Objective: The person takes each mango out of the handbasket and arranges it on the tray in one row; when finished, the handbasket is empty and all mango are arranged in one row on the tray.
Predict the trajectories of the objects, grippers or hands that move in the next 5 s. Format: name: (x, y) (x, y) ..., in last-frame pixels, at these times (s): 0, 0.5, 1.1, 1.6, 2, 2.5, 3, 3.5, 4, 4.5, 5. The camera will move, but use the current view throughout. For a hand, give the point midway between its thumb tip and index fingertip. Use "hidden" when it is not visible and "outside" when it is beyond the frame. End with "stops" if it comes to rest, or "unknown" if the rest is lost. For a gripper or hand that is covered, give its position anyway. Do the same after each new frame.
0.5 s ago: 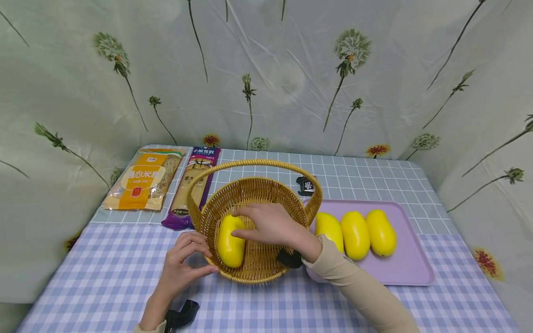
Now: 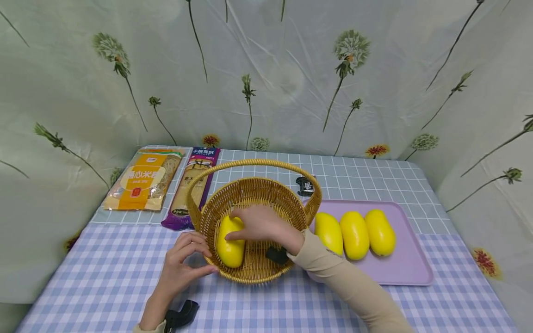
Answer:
yellow mango: (231, 241) (226, 241) (226, 240) (235, 238) (241, 238) (243, 237) (240, 233) (244, 223) (250, 224) (275, 233) (322, 232)
right hand: (225, 229) (221, 226) (215, 226) (221, 228) (225, 227) (226, 229) (227, 227) (233, 217) (242, 219) (272, 232) (322, 230)

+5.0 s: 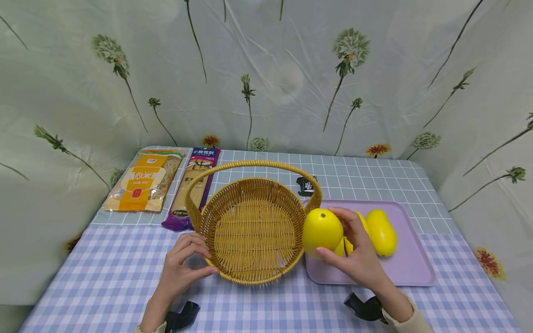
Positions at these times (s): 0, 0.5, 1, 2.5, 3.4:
yellow mango: (322, 233) (368, 227) (406, 218) (410, 232) (409, 232)
right hand: (323, 230) (374, 220) (414, 213) (416, 224) (419, 224)

